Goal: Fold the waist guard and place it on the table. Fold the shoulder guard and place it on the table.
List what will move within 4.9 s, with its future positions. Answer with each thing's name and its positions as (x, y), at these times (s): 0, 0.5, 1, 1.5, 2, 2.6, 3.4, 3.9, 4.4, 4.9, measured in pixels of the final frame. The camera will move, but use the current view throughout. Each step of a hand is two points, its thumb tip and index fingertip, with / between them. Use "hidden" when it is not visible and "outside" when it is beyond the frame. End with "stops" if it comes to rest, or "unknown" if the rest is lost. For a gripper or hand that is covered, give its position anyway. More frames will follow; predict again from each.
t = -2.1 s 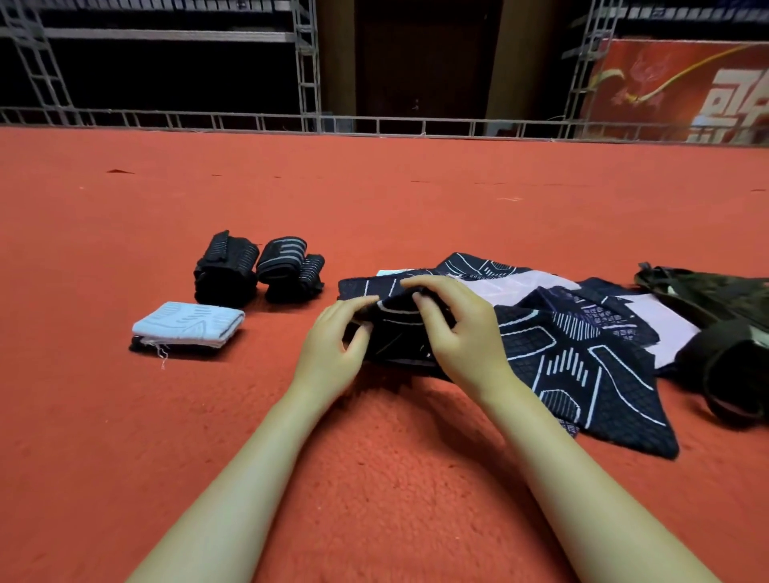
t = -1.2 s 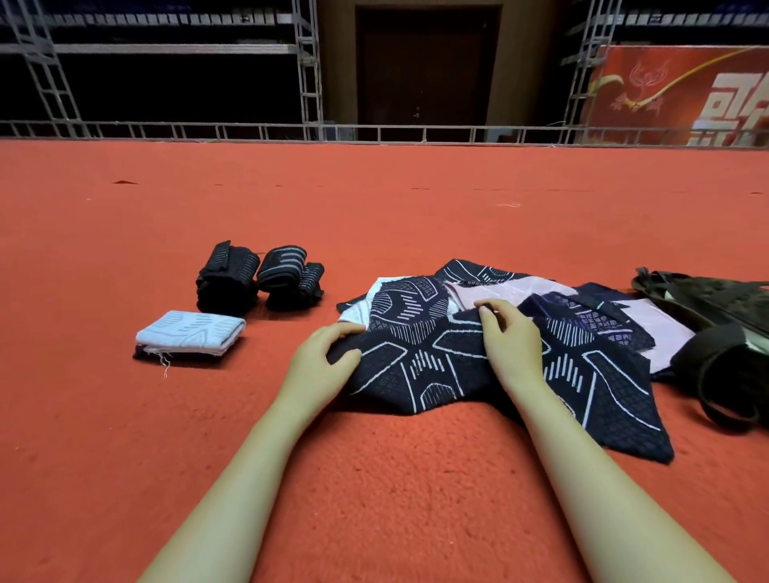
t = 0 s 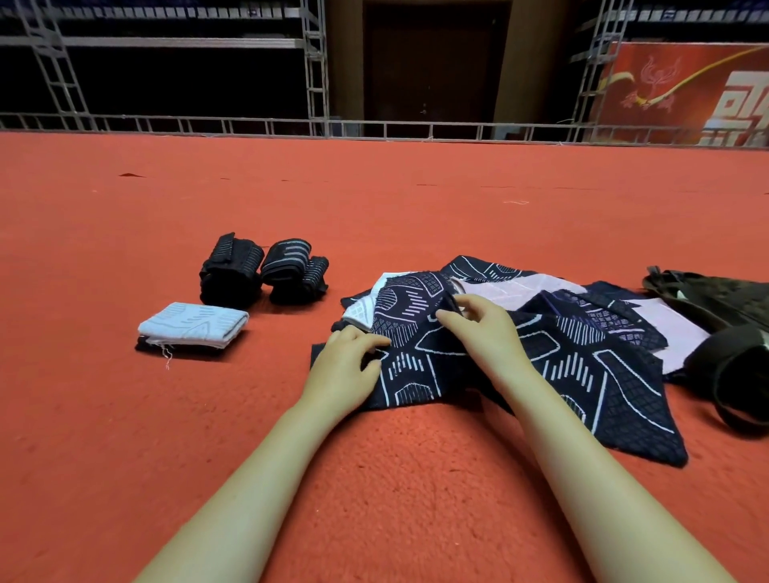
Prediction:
black knit guard with white lines: (405, 367) (397, 366) (396, 367) (410, 358) (383, 360) (369, 368) (375, 351) (287, 316) (199, 314) (184, 312)
left hand: (376, 357)/(391, 338) (372, 339)/(382, 321) (383, 358)/(385, 318) (398, 356)/(398, 332) (366, 322)/(385, 321) (343, 353)/(352, 328) (354, 330)/(348, 301) (258, 308)/(256, 277) (180, 314)/(173, 299) (288, 330)/(293, 304)
right hand: (439, 311)/(436, 304) (418, 343)/(407, 310) (406, 346)/(412, 316) (420, 328)/(418, 319) (389, 354)/(382, 330) (373, 368)/(377, 335) (383, 355)/(392, 321) (312, 311)/(313, 297) (211, 311)/(231, 302) (368, 361)/(381, 335)

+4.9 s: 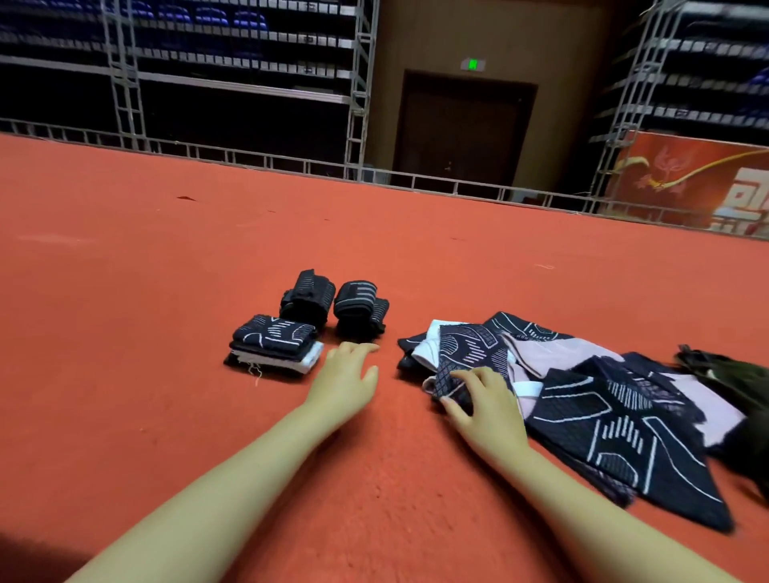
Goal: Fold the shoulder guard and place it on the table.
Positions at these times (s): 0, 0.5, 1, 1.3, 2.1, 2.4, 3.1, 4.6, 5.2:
dark knit guard with lilac lines: (472, 356) (477, 352) (486, 344) (487, 356) (485, 395) (474, 404) (463, 397) (457, 398) (486, 387)
left hand: (374, 363)/(377, 339) (421, 349)/(433, 341) (436, 359)/(429, 330) (472, 361)/(485, 336) (454, 363)/(454, 359) (419, 370)/(438, 362) (407, 360)/(407, 347) (443, 387)/(444, 351) (474, 384)/(478, 365)
right hand: (441, 400)/(451, 378) (444, 385)/(449, 370) (488, 365)/(476, 349) (503, 361)/(490, 346) (552, 356)/(543, 345) (537, 373)/(528, 357) (519, 374)/(519, 358) (482, 377)/(484, 358) (501, 361)/(502, 339)

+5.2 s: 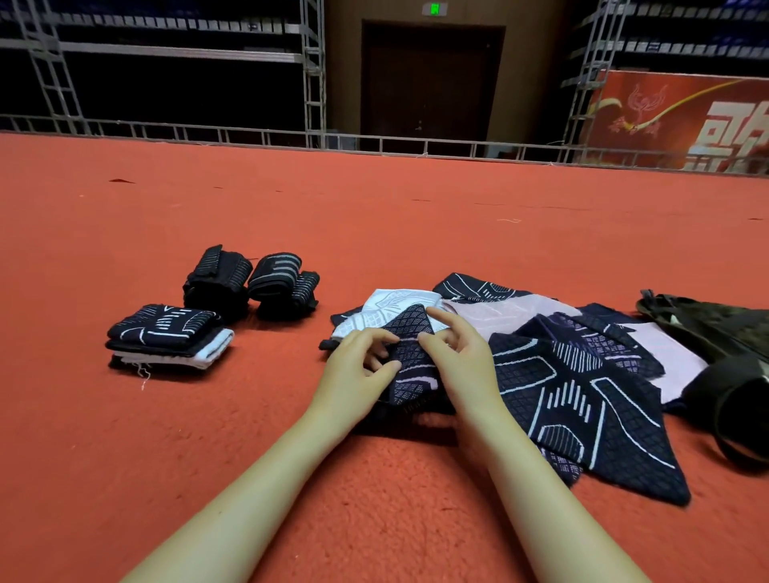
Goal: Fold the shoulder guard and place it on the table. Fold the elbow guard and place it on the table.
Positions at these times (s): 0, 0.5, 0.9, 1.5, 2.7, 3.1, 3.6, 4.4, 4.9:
dark knit guard with lilac lines: (406, 367) (383, 379) (359, 386) (373, 375) (181, 286) (183, 313) (158, 313) stops
light blue knit guard: (390, 305) (390, 305) (390, 305) (390, 305) (390, 305) (390, 305) (390, 305) (352, 331) (368, 321)
left hand: (396, 363)/(398, 340) (367, 334)/(385, 337) (343, 345)/(346, 319) (351, 344)/(363, 311) (125, 275)/(138, 247) (155, 308)/(158, 301) (347, 347)/(347, 331) (313, 329)/(316, 317) (345, 281)/(361, 270)
right hand: (422, 334)/(423, 308) (399, 367)/(379, 337) (354, 379)/(364, 344) (381, 369)/(372, 332) (202, 297)/(220, 272) (257, 318)/(270, 303) (419, 362)/(416, 338) (442, 336)/(434, 326) (450, 321)/(440, 301)

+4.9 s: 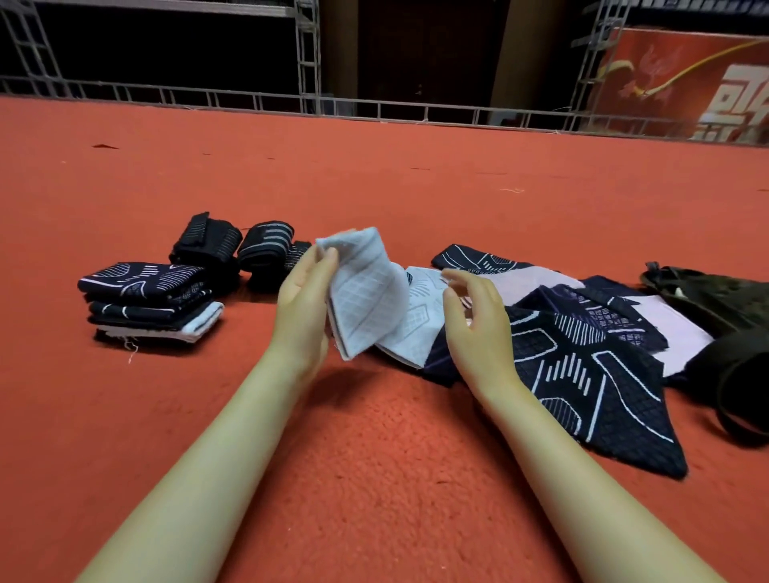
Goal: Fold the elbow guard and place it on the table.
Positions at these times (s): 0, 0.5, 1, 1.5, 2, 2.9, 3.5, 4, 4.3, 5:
light blue knit guard: (363, 292) (389, 334) (380, 328) (380, 333) (370, 331) (387, 339) (383, 335) (399, 346) stops
left hand: (338, 250)/(356, 238) (395, 292)/(423, 276) (349, 261)/(368, 250) (304, 285)/(323, 280) (285, 300)/(302, 287) (355, 288)/(381, 290) (438, 360)/(440, 327) (362, 310)/(378, 297) (387, 313)/(392, 297) (380, 335)/(387, 298)
right hand: (449, 292)/(440, 272) (437, 301)/(415, 262) (434, 290)/(437, 298) (444, 319)/(446, 316) (433, 326)/(426, 310) (408, 319)/(403, 314) (437, 315)/(443, 313) (436, 333)/(423, 313) (423, 331)/(419, 303) (400, 340)/(422, 291)

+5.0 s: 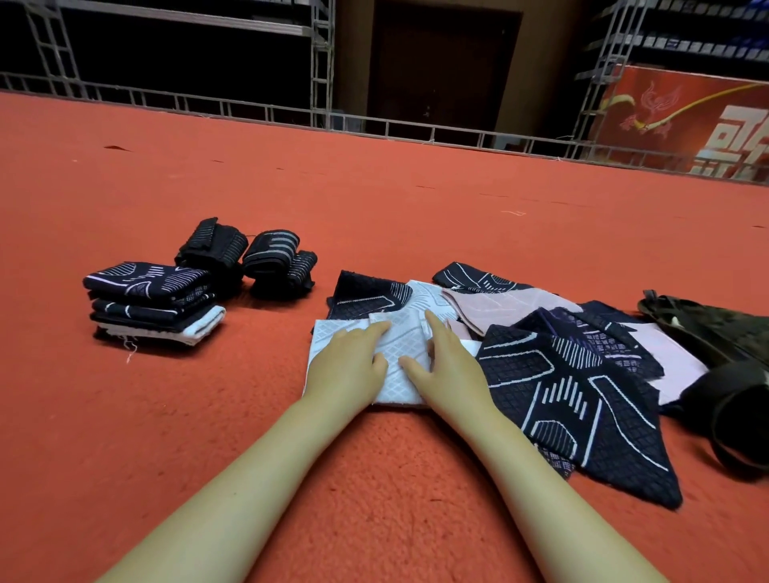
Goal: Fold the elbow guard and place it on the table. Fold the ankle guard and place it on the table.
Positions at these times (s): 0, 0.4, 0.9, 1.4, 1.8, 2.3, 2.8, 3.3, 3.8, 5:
light blue knit guard: (395, 358) (410, 359) (397, 352) (386, 355) (385, 353) (388, 361) (306, 346) (152, 260) (131, 263) (160, 267)
wide black knit guard with white lines: (570, 397) (570, 397) (570, 397) (570, 397) (570, 397) (570, 397) (570, 397) (570, 397) (570, 397) (495, 390)
left hand: (380, 347)/(388, 311) (399, 350)/(404, 325) (390, 314)/(402, 319) (356, 345)/(357, 301) (358, 309)/(363, 281) (368, 326)/(371, 332) (283, 313)/(285, 294) (109, 254)/(124, 224) (168, 268)/(177, 257) (489, 337)/(496, 305)
right hand: (400, 353)/(424, 306) (427, 326)/(427, 306) (396, 339)/(413, 306) (386, 355)/(396, 314) (400, 355)/(385, 313) (397, 358)/(415, 316) (334, 360)/(344, 322) (188, 269)/(202, 257) (292, 284)/(298, 271) (534, 360)/(522, 342)

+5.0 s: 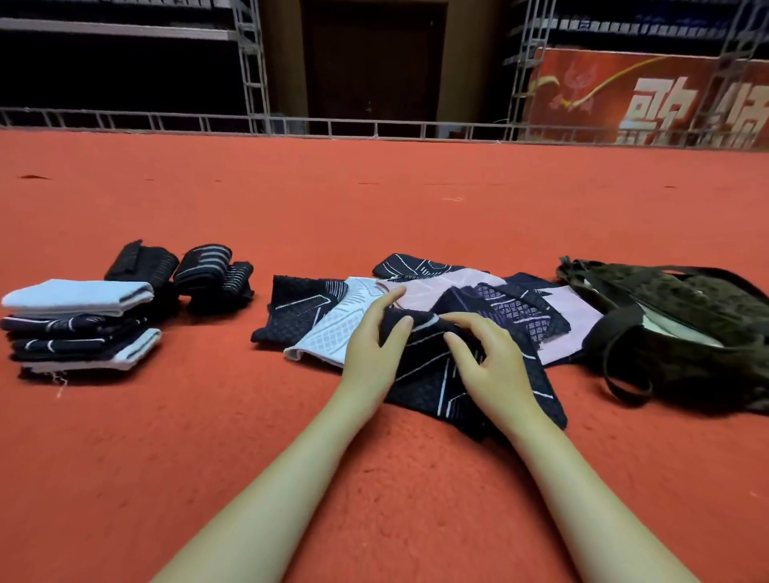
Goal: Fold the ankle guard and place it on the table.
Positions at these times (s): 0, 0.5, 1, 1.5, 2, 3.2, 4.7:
wide black knit guard with white lines: (435, 367) (410, 373) (409, 360) (417, 374) (422, 373) (431, 370) (413, 337)
left hand: (407, 320)/(409, 289) (355, 307)/(354, 296) (341, 318)/(342, 309) (375, 343)/(391, 341) (411, 349)/(413, 330) (418, 337)/(433, 341) (376, 312)/(379, 281)
right hand: (445, 334)/(435, 320) (469, 346)/(472, 336) (479, 338)/(478, 324) (444, 362)/(429, 341) (435, 354)/(442, 333) (432, 361)/(422, 333) (427, 353)/(440, 320)

